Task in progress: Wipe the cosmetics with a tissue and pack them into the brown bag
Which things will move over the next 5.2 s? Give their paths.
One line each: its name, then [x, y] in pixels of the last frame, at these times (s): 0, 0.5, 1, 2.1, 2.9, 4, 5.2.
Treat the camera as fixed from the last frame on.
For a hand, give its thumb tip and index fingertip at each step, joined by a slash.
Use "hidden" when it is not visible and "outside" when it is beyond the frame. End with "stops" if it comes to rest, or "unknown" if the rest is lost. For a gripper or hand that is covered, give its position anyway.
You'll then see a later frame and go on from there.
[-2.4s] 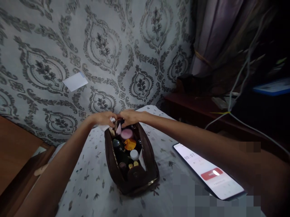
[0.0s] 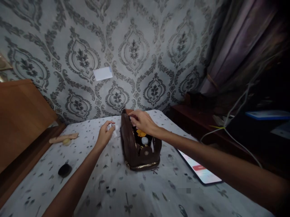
white tissue: [113, 130] [87, 167] [57, 145] hidden [52, 158] [93, 169] [92, 179]
small jar with yellow lid: [67, 142] [67, 142] [67, 142] hidden [98, 164] [100, 175] [100, 174]
left hand: [115, 126]/[115, 124] [87, 158]/[90, 158] [59, 139]/[62, 138] unknown

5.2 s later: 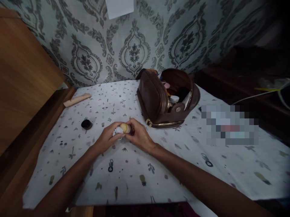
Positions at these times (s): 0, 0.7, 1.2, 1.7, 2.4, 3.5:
white tissue: [118, 132] [119, 135] [113, 130] [122, 133] [113, 131] [123, 126]
small jar with yellow lid: [125, 128] [125, 133] [121, 137] [125, 128] [126, 130] [131, 125]
left hand: [124, 133]/[125, 125] [123, 131]/[124, 129] [118, 127]/[118, 126] [122, 133]/[127, 133] [117, 127]/[118, 126] [120, 133]/[126, 126]
right hand: [125, 133]/[126, 127] [126, 134]/[122, 132] [120, 140]/[120, 135] [122, 136]/[124, 130] [122, 136]/[121, 127] [126, 127]/[126, 121]

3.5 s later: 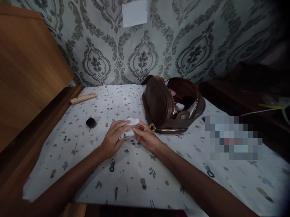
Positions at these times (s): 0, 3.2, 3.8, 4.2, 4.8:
white tissue: [129, 127] [130, 134] [122, 129] [96, 119] [109, 125]
small jar with yellow lid: [135, 128] [177, 104] stops
left hand: [125, 134]/[132, 128] [132, 127]/[128, 129] [125, 125]/[125, 125] [98, 117]/[100, 114] [113, 123]/[112, 122]
right hand: [132, 129]/[132, 123] [202, 94]/[206, 105] [127, 131]/[135, 137] [122, 137]/[131, 143] [123, 140]/[125, 135]

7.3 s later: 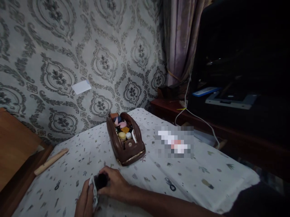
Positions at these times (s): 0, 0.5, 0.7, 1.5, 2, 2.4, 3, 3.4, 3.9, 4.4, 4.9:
white tissue: [94, 190] [98, 189] [98, 185] [97, 195] [99, 190] [100, 187] [102, 182] [97, 184] [91, 182] [98, 181] [94, 187]
small jar with black lid: [101, 181] [102, 178] [103, 176] [98, 178] [100, 175] [98, 175] [109, 180] [105, 179] [97, 182] [106, 178] [100, 181]
left hand: [92, 194]/[94, 184] [99, 185]/[98, 174] [99, 173]/[99, 169] [100, 171]/[100, 171] unknown
right hand: [96, 196]/[97, 177] [99, 187]/[98, 176] [100, 184]/[98, 173] [94, 189]/[95, 173] [100, 182]/[96, 167] [97, 183]/[98, 170] [108, 182]/[105, 179] [104, 189]/[103, 177] [101, 188]/[99, 177] [103, 187]/[103, 177] [102, 190]/[99, 178]

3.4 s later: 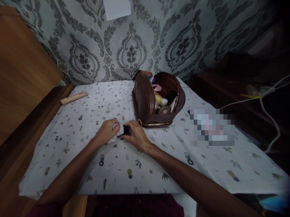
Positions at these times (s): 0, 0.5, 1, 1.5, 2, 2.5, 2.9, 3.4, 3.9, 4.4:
white tissue: [118, 131] [114, 128] [120, 129] [116, 132] [117, 133] [117, 137] [116, 135] [115, 135] [114, 136] [114, 140]
small jar with black lid: [126, 130] [121, 130] [128, 130] [123, 130] [122, 132] [122, 133] [122, 130] [120, 129] stops
left hand: [119, 124]/[117, 129] [115, 119]/[117, 119] [122, 134]/[125, 123] [119, 122]/[116, 129] [121, 129]/[120, 128] [120, 125]/[116, 132] [118, 122]/[119, 128] [126, 134]/[123, 132] [125, 135]/[119, 136] [123, 132]/[114, 134]
right hand: [122, 136]/[123, 127] [122, 135]/[121, 127] [122, 135]/[123, 128] [122, 137]/[120, 127] [119, 138]/[120, 128] [118, 141]/[118, 128] [118, 138]/[120, 127] [120, 133]/[118, 126] [119, 135]/[116, 123] [119, 135]/[116, 123]

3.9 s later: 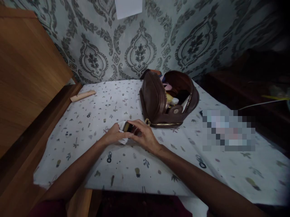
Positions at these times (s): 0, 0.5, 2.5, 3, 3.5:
small jar with black lid: [129, 128] [129, 128] [167, 87] stops
left hand: [133, 134]/[128, 134] [131, 131]/[121, 132] unknown
right hand: [127, 134]/[125, 122] [128, 133]/[125, 121] [172, 90]/[166, 83] [173, 89]/[168, 84] [182, 84]/[166, 82]

